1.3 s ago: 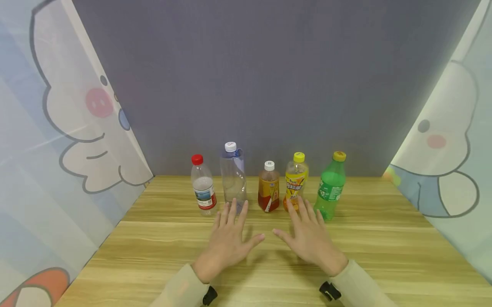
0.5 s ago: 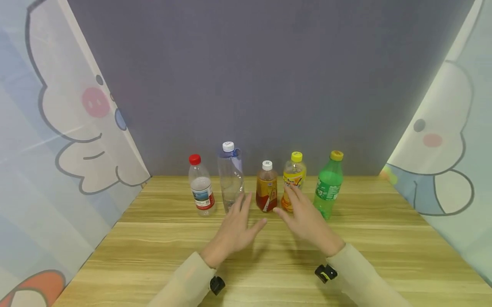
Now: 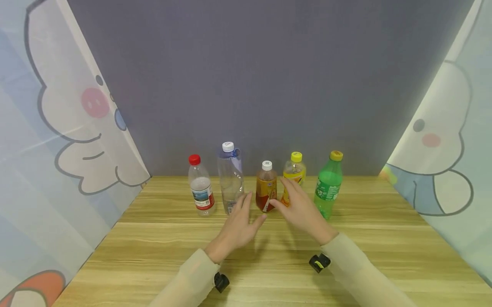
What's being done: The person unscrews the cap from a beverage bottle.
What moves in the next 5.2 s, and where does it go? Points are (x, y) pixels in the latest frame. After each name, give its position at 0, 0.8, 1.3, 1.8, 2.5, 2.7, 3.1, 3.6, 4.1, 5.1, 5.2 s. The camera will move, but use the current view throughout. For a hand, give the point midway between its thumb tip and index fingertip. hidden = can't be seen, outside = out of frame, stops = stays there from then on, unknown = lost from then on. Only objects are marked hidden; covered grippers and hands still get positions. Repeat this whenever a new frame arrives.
tea bottle with gold and red label: (266, 188) (266, 188) (266, 188) (264, 188) (264, 191) (265, 193) (267, 196) (267, 199) (266, 200) (262, 207) (262, 208)
white bottle cap: (267, 165) (267, 165) (267, 165) (265, 165) (266, 167) (268, 168) (274, 169) (277, 171) (278, 172) (284, 184) (284, 185)
left hand: (258, 205) (259, 204) (260, 202) (260, 202) (258, 200) (259, 200) (263, 200) (266, 204) (263, 205) (259, 214) (260, 215)
right hand: (276, 190) (269, 179) (267, 174) (264, 177) (264, 180) (265, 180) (268, 183) (269, 185) (270, 187) (279, 189) (281, 190)

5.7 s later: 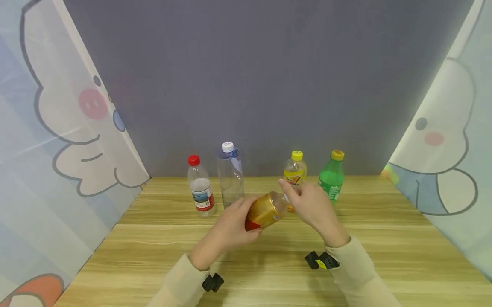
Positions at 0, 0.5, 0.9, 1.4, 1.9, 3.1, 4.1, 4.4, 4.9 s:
right hand: (291, 197) (290, 198) (289, 198) (285, 201) (283, 203) (279, 204) (289, 200) stops

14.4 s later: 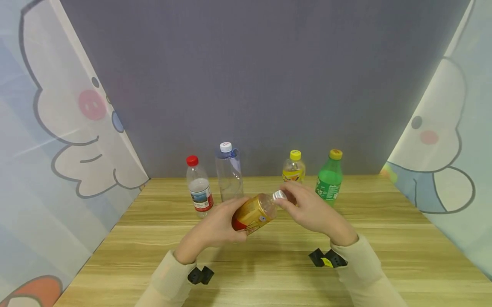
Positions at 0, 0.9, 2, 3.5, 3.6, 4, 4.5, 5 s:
right hand: (275, 204) (285, 201) (278, 202) (279, 201) (279, 202) (279, 203) (277, 196) (286, 201)

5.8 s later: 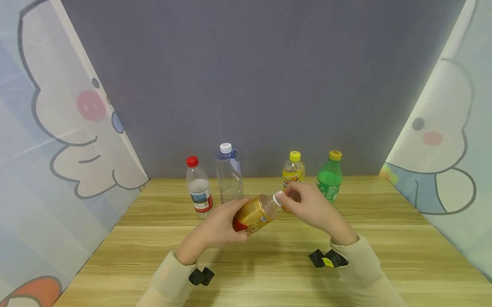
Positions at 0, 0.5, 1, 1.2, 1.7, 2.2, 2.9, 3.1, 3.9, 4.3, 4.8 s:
tea bottle with gold and red label: (254, 215) (253, 215) (253, 214) (253, 214) (253, 214) (253, 214) (250, 212) (250, 210) (255, 199) (257, 194) (261, 190)
white bottle cap: (279, 198) (279, 196) (278, 194) (278, 195) (278, 195) (280, 194) (291, 202) (291, 209) (290, 227) (291, 235) (291, 241)
left hand: (249, 222) (248, 222) (249, 221) (249, 221) (249, 221) (248, 221) (245, 216) (245, 216) (252, 204) (255, 197) (260, 194)
right hand: (280, 203) (278, 202) (278, 200) (277, 197) (278, 197) (278, 198) (289, 208) (290, 216) (290, 235) (291, 245) (291, 250)

